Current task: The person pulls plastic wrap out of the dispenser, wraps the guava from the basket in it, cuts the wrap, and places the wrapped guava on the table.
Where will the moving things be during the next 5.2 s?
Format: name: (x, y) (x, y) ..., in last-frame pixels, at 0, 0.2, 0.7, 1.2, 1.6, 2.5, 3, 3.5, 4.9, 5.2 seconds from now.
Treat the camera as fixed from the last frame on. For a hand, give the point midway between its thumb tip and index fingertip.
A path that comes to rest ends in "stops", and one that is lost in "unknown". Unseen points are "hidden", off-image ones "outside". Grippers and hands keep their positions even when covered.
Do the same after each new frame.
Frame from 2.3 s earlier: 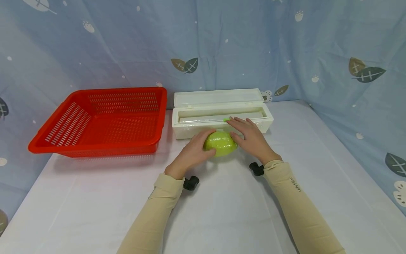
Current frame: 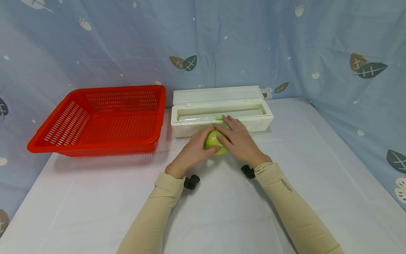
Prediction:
left hand: (217, 138) (217, 138) (216, 138) (217, 139) (217, 138) (217, 138) (218, 137) (217, 138) (206, 124) (208, 124)
right hand: (214, 131) (214, 130) (217, 129) (216, 128) (216, 129) (216, 129) (214, 137) (212, 142) stops

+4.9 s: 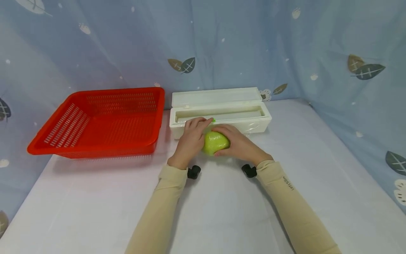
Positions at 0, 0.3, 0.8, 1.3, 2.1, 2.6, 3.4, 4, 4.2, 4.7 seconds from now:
green slide cutter: (213, 120) (212, 120) (212, 120) (210, 120) (208, 119) (207, 120) (206, 119) (206, 119) (202, 120) (201, 120)

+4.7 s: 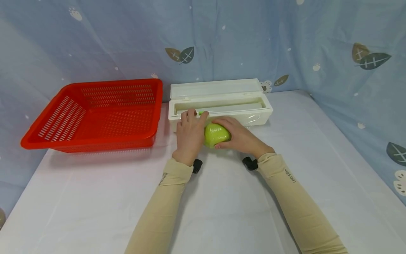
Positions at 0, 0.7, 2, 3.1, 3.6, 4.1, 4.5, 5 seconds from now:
left hand: (202, 118) (199, 119) (194, 118) (190, 118) (188, 117) (184, 117) (184, 117) (181, 115)

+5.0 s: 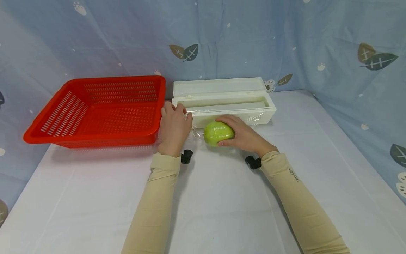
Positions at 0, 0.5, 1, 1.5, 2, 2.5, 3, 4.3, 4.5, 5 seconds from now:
green guava: (219, 133) (219, 134) (219, 134) (220, 134) (220, 133) (220, 133) (222, 134) (225, 148) stops
clear plastic wrap sheet: (215, 125) (215, 126) (214, 125) (215, 126) (215, 126) (216, 126) (217, 128) (217, 146) (220, 146) (226, 145)
left hand: (184, 113) (176, 111) (179, 112) (181, 114) (186, 113) (190, 114) (190, 115) (193, 114) (200, 118) (223, 134)
right hand: (215, 132) (216, 133) (215, 133) (216, 131) (217, 130) (217, 128) (218, 128) (221, 140) (221, 139) (222, 134)

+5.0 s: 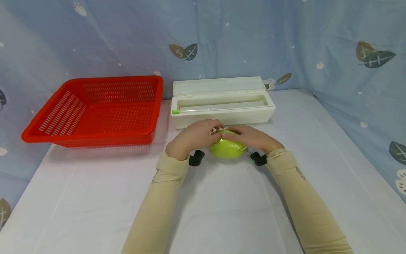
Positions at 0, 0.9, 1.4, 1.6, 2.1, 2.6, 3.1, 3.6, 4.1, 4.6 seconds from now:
green guava: (227, 144) (231, 134) (223, 131) (220, 131) (218, 132) (214, 128) (213, 130) (210, 133) (205, 133) (208, 125)
clear plastic wrap sheet: (226, 144) (233, 135) (230, 132) (225, 130) (223, 130) (218, 127) (217, 128) (213, 129) (209, 132) (209, 124)
left hand: (223, 133) (227, 137) (223, 131) (221, 129) (220, 129) (214, 126) (212, 127) (217, 127) (214, 125) (211, 114)
right hand: (222, 132) (228, 126) (231, 122) (229, 123) (229, 126) (226, 121) (225, 122) (220, 121) (217, 132) (218, 120)

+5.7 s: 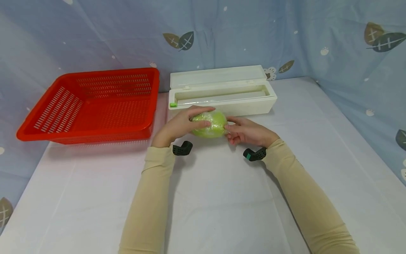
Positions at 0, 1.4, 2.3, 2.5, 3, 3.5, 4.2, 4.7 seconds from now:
left hand: (211, 116) (213, 123) (220, 122) (220, 122) (221, 123) (219, 123) (216, 122) (213, 118)
right hand: (222, 123) (225, 119) (219, 114) (222, 114) (222, 120) (223, 121) (221, 122) (219, 123)

